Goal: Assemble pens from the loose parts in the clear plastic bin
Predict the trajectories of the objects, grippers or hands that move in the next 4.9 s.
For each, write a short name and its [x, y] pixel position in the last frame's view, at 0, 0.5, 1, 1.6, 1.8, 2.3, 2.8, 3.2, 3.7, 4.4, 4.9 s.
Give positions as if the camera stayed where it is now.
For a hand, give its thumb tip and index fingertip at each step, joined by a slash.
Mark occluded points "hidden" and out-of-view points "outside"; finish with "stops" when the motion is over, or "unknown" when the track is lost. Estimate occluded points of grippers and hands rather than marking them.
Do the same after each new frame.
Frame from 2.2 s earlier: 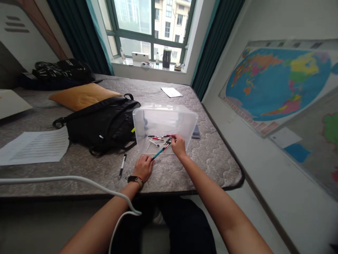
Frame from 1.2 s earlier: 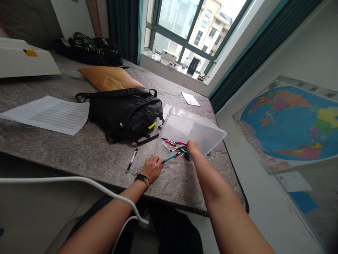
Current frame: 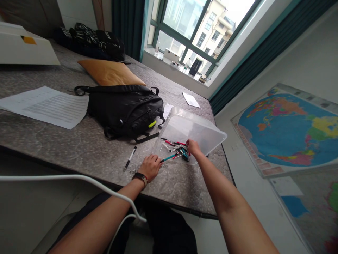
right hand: [189, 147]/[186, 144] [189, 151]/[188, 150] [188, 152]/[187, 150] [188, 152]/[187, 152] [188, 153]/[187, 153] [189, 153]/[188, 153] [180, 157]/[179, 156] [182, 157]/[181, 156] [181, 157]/[180, 157] [181, 157]/[179, 156] [179, 158]/[177, 157]

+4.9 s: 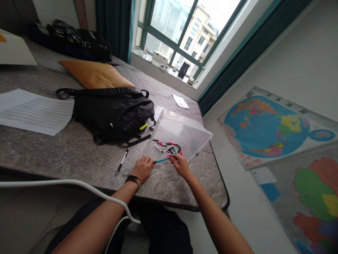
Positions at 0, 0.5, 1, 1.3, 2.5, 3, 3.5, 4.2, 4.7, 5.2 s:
teal pen with black grip: [162, 160] [163, 162] [162, 164] [163, 166] [153, 173] [115, 155] [117, 157] stops
left hand: [154, 164]/[153, 164] [155, 165]/[154, 164] [154, 165]/[153, 164] [156, 168]/[155, 166] [144, 180]/[144, 177] [116, 166]/[112, 167] [119, 169]/[109, 168] [121, 161]/[111, 166] [172, 166]/[171, 164] [177, 154]/[176, 153]
right hand: [171, 158]/[169, 157] [172, 159]/[172, 165] [172, 161]/[173, 168] [173, 161]/[172, 171] [171, 175]/[166, 185] [183, 180]/[186, 177] [184, 184]/[186, 178] stops

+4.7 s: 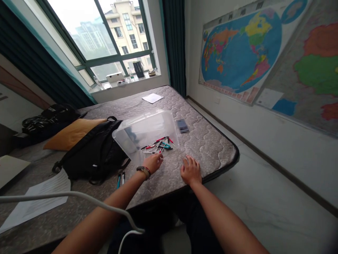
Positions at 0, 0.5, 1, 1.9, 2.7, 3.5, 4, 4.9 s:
teal pen barrel: hidden hidden [149, 166] [147, 175] [150, 179] [149, 180] [148, 176] [147, 177]
left hand: [162, 159]/[162, 159] [164, 146]/[164, 146] [150, 168]/[150, 166] [145, 180]/[147, 180] [148, 180]/[150, 180] [149, 180]/[150, 181] [147, 179]/[149, 179] [147, 180]/[149, 178]
right hand: [184, 166]/[183, 160] [184, 166]/[183, 160] [184, 167]/[183, 160] [183, 166]/[182, 161] [143, 152]/[144, 151] [139, 150]/[139, 149] [150, 169]/[151, 167] [146, 173]/[149, 168]

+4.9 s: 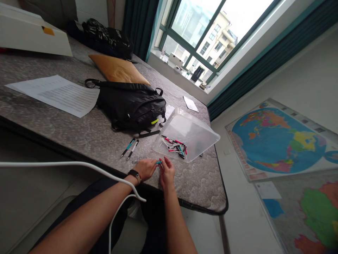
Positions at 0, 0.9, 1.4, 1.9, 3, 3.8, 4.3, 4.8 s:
right hand: [163, 161]/[165, 158] [165, 136]/[164, 135] [163, 135]/[161, 134] [163, 135]/[160, 134] [160, 132]/[159, 133] [174, 162]/[172, 161] [168, 167]/[166, 166] [168, 167]/[166, 166]

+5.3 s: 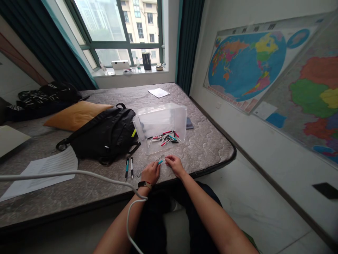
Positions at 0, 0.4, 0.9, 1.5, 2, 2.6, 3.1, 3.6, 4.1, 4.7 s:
teal pen barrel: [160, 162] [160, 163] [157, 161] [161, 164] [153, 164] [150, 165] [152, 164] stops
left hand: [160, 166]/[159, 165] [160, 165]/[159, 165] [156, 165]/[158, 164] [155, 167]/[160, 162] [153, 167]/[154, 163] stops
right hand: [165, 159]/[165, 159] [162, 161]/[162, 161] [163, 158]/[164, 160] [163, 158]/[164, 161] [164, 158]/[165, 160] [163, 157]/[165, 159] [165, 141]/[164, 141] [158, 137]/[156, 137] [166, 133]/[163, 133] [158, 136]/[156, 136]

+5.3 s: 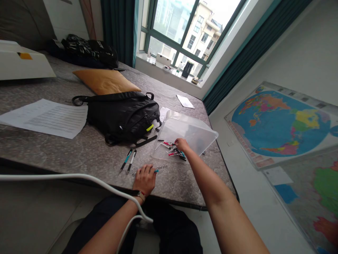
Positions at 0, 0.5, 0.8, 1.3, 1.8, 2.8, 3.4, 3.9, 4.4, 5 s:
teal pen barrel: [156, 171] [156, 172] [156, 172] [156, 172] [156, 172] [148, 165] [153, 171] [156, 173] stops
left hand: [155, 173]/[156, 171] [156, 173]/[156, 171] [155, 173]/[156, 171] [155, 173]/[156, 171] [155, 173]/[156, 171] [152, 166]/[154, 166] [157, 174]/[157, 171] [157, 176]/[157, 173] [156, 174]/[156, 172] [155, 174]/[155, 173]
right hand: [176, 144]/[175, 143] [174, 147]/[172, 146] [171, 145]/[170, 145] [167, 145]/[166, 144] [167, 143]/[167, 143] [174, 172]/[174, 171] [174, 172]/[174, 171] [174, 173]/[174, 173] [176, 168]/[174, 167] [185, 147]/[184, 146]

